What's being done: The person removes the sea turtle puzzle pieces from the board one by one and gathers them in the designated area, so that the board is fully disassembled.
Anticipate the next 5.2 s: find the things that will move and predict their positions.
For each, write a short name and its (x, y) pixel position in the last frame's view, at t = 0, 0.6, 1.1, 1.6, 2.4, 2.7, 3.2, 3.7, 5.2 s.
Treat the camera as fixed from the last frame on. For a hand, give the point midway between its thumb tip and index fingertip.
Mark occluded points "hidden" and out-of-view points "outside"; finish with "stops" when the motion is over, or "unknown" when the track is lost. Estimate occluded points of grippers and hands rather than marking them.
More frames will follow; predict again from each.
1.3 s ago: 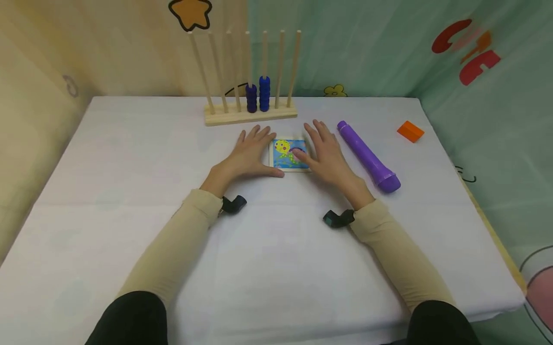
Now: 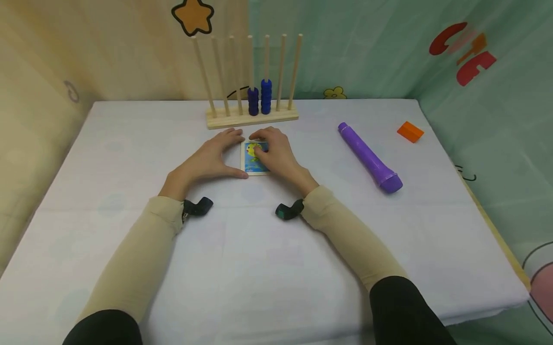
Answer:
blue and yellow turtle face corner piece: (251, 149) (241, 149) (241, 147) (243, 146) (246, 143) (275, 137) (282, 140) hidden (284, 139)
yellow and blue turtle head edge piece: (263, 146) (263, 146) (263, 146) (263, 146) (263, 146) (263, 146) (263, 146) (263, 146) (244, 153)
left hand: (243, 156) (232, 156) (233, 157) (233, 157) (233, 158) (230, 157) stops
right hand: (251, 142) (237, 145) (238, 146) (236, 143) (244, 134) (274, 127) (285, 124) (260, 135) (234, 155)

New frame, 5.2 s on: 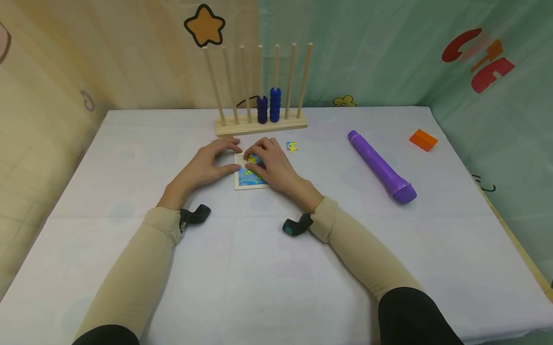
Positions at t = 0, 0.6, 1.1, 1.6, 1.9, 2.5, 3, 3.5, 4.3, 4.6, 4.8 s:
yellow and blue turtle head edge piece: (252, 160) (253, 160) (253, 160) (257, 154) (259, 153) (305, 146) (307, 146) stops
right hand: (243, 162) (242, 161) (246, 155) (250, 149) (252, 148) (303, 136) (304, 133) (270, 150) (260, 165) stops

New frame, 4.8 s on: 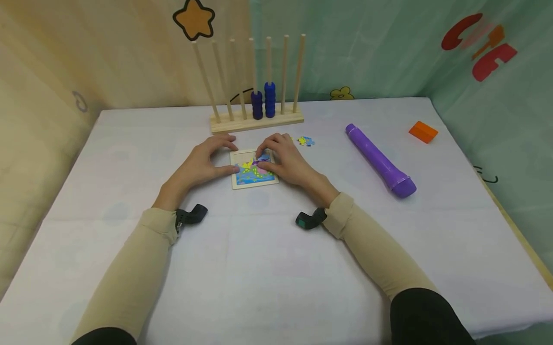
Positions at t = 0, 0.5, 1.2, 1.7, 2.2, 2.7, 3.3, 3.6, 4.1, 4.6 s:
blue sky corner piece with purple tip: (263, 157) (275, 140) (321, 140) stops
blue edge piece with yellow flipper: (243, 170) (243, 170) (243, 170) (243, 170) (243, 170) (242, 168) (241, 168) (241, 166) (242, 165) (282, 154)
right hand: (256, 160) (276, 134) (323, 132) (293, 138) (249, 160) (234, 168) (239, 163) (240, 161) (241, 159) (281, 148)

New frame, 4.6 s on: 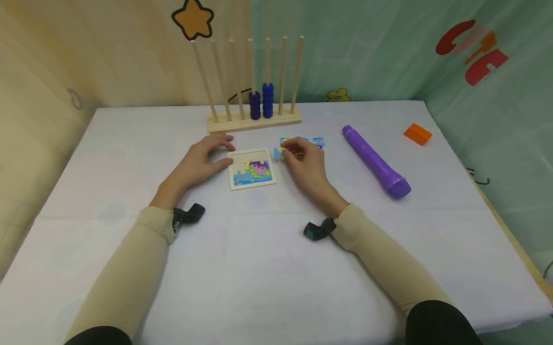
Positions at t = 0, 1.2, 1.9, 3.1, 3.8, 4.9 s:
yellow and purple turtle body piece: (251, 169) (252, 167) (251, 164) (303, 152) hidden (303, 156)
right hand: (279, 148) (245, 161) (243, 163) (303, 148) (272, 160) (258, 163)

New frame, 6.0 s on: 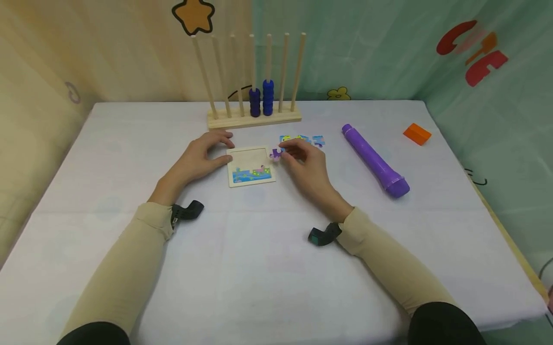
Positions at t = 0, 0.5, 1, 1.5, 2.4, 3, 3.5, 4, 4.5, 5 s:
purple turtle shell edge piece: (276, 154) (315, 152) stops
blue water corner piece: (239, 177) (239, 177) (239, 177) (239, 177) (239, 177) (239, 178) (238, 177) (248, 172) (283, 166) (287, 169)
right hand: (280, 149) (320, 144) (320, 146) (298, 152) (240, 166) (238, 168) (232, 171) (245, 162) (283, 156) (286, 158)

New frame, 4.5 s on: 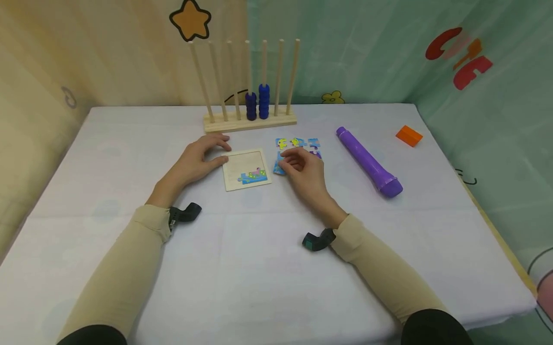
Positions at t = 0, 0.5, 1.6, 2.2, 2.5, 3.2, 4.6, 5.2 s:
blue water edge piece with yellow spot: (247, 179) (247, 179) (247, 179) (247, 178) (247, 179) (245, 177) (302, 169) (299, 171)
right hand: (279, 158) (282, 160) (242, 179) (242, 178) (244, 176) (246, 173) (304, 161) (304, 166)

